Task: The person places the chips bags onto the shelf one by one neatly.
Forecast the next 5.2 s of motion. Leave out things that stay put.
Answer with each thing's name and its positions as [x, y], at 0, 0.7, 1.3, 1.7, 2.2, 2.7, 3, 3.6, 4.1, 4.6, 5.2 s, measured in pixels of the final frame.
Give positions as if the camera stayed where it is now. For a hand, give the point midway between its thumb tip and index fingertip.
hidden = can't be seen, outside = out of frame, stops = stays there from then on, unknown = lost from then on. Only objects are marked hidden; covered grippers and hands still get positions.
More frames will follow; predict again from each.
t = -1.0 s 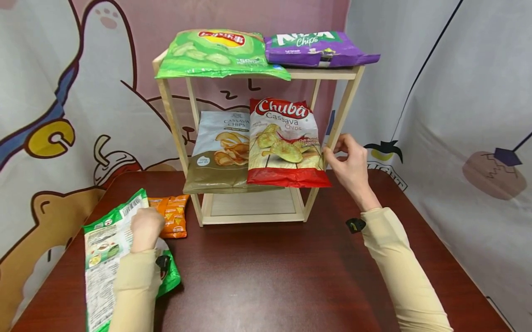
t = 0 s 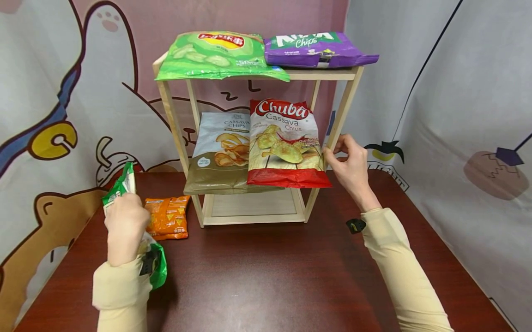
green Chuba cassava chips bag: [133, 231] [139, 203] [147, 204] [147, 206] [153, 218] [161, 223] [160, 224] [163, 229] [160, 231] [160, 230] [152, 224]
left hand: [143, 215] [128, 201] [129, 195] [121, 194] [125, 204] [131, 220] [125, 222] [155, 220] [196, 221] [191, 224] [178, 224]

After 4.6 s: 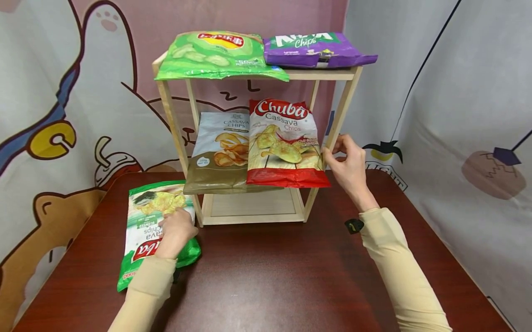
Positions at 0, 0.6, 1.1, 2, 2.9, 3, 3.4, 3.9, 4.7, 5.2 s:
green Chuba cassava chips bag: [159, 230] [151, 224] [150, 219] [141, 219] [141, 218] [141, 218] [142, 219] [143, 214] stops
left hand: [190, 224] [178, 223] [164, 221] [173, 225] [174, 224] [173, 225] [164, 224] [151, 218] [140, 218] [140, 220]

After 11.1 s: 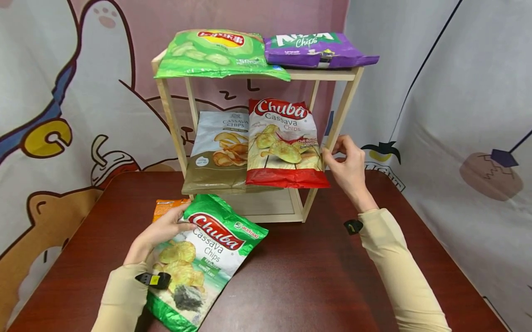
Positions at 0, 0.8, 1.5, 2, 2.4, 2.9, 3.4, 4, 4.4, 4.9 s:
green Chuba cassava chips bag: [199, 260] [231, 233] [233, 228] [233, 228] [236, 217] [235, 216] [237, 213] [234, 204] stops
left hand: [204, 213] [222, 191] [230, 201] [255, 258] [255, 252] [249, 237] [253, 233] [249, 220] [251, 229] [245, 228]

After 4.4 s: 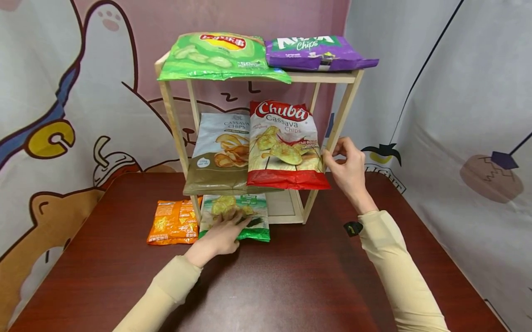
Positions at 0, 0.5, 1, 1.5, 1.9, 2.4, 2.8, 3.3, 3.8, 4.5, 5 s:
small orange corn chips bag: [175, 222] [175, 222] [175, 222] [175, 222] [174, 221] [164, 213] [156, 209] [166, 201] [170, 221] [167, 220] [160, 221]
left hand: [251, 230] [246, 229] [209, 226] [164, 215] [165, 222] [156, 207] [151, 202] [170, 208] [176, 219] [168, 223] [152, 217]

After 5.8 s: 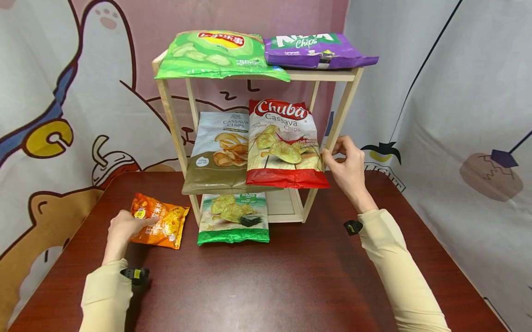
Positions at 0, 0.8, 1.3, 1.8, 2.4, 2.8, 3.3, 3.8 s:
small orange corn chips bag: [158, 221] [161, 240] [191, 251] [234, 230] [256, 214] [259, 208] [262, 206] [275, 200]
left hand: [149, 222] [158, 228] [193, 235] [237, 209] [256, 194] [269, 214] [275, 221] [288, 209]

